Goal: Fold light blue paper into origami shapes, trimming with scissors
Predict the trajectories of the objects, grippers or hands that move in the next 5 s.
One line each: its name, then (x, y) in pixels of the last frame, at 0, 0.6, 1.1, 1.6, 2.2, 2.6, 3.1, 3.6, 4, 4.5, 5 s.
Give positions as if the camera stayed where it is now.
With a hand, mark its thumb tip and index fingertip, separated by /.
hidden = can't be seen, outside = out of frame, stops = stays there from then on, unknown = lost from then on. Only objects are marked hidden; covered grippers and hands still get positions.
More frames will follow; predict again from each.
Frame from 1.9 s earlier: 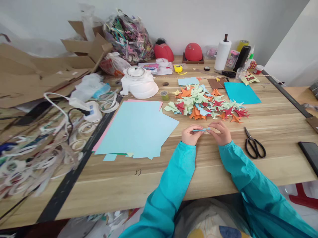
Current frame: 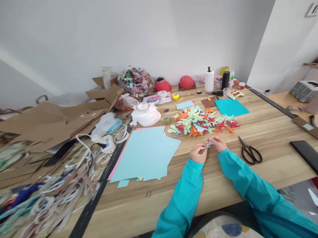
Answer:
small light blue origami piece: (207, 146) (202, 143) (204, 145) (202, 146) (202, 146) (202, 147) (202, 146) (200, 145) (201, 144) (205, 150) (203, 151)
black scissors: (249, 151) (249, 151) (249, 151) (249, 151) (249, 151) (249, 151) (249, 151) (249, 151) (247, 148) (223, 169) (223, 171)
left hand: (208, 148)/(207, 149) (205, 145)/(202, 147) (206, 146)/(202, 147) (206, 148)/(200, 144) (205, 148)/(201, 142) (204, 150)/(203, 143) (204, 148)/(203, 144) (203, 146)/(200, 142) (204, 146)/(202, 142) (206, 152)/(206, 147) (203, 151)/(204, 146)
right hand: (210, 138)/(210, 139) (206, 143)/(205, 143) (206, 144)/(204, 142) (205, 147)/(202, 145) (205, 147)/(202, 145) (206, 149)/(202, 148) (206, 148)/(203, 148) (233, 146)/(231, 144) (248, 152)/(248, 148) (231, 176)/(221, 167) (227, 164)/(214, 169)

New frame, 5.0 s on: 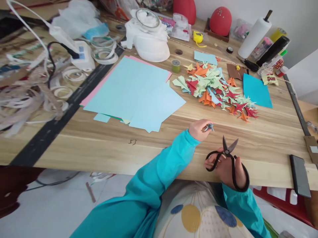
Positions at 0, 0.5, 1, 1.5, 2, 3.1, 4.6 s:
black scissors: (228, 161) (220, 158) (219, 155) (220, 156) (223, 159) stops
left hand: (210, 128)/(214, 124) (212, 130)/(216, 127) (213, 130)/(217, 128) (213, 129)/(216, 127) (212, 129)/(216, 125) (215, 131)/(217, 129) (215, 132)/(218, 130)
right hand: (237, 156)/(217, 152) (220, 153)/(212, 148) (217, 151)/(210, 147) (217, 152)/(211, 149) (218, 154)/(215, 150) (218, 152)/(212, 150) (219, 151)/(212, 155)

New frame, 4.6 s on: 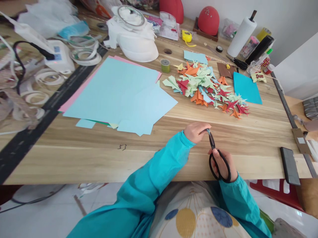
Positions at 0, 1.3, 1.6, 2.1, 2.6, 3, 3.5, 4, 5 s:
black scissors: (217, 156) (226, 155) (217, 160) (214, 158) (214, 158) (215, 159) stops
left hand: (208, 130)/(211, 128) (210, 132)/(208, 122) (210, 133)/(208, 124) (209, 132)/(209, 124) (207, 132)/(210, 126) (208, 134)/(211, 127) (208, 134)/(212, 130) stops
right hand: (213, 149)/(207, 154) (239, 159)/(222, 144) (227, 159)/(209, 146) (216, 156)/(205, 147) (216, 155)/(205, 148) (217, 155)/(206, 148) (215, 156)/(207, 151) stops

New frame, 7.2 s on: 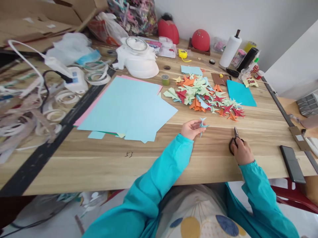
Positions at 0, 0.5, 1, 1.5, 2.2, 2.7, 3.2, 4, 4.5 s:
small light blue origami piece: (202, 126) (201, 125) (198, 122) (198, 124) (198, 124) stops
left hand: (207, 130)/(203, 123) (205, 128)/(201, 122) (204, 127)/(200, 121) (206, 127)/(201, 123) (203, 126)/(201, 122) stops
right hand: (234, 145)/(236, 139) (209, 125)/(207, 123) (204, 123)/(202, 124) (204, 125)/(203, 122) (204, 125)/(203, 126) (205, 124)/(205, 125) (203, 126)/(202, 126) (203, 127)/(202, 127) (203, 130)/(200, 130)

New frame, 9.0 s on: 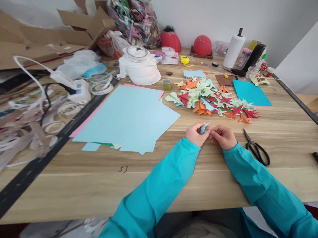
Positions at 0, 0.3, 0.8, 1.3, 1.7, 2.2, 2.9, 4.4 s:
right hand: (210, 131)/(211, 133) (210, 131)/(210, 132) (210, 131)/(210, 133) (210, 131)/(211, 132) (211, 130)/(211, 131) (212, 132)/(212, 132) (215, 128)/(212, 126) (213, 129)/(213, 131)

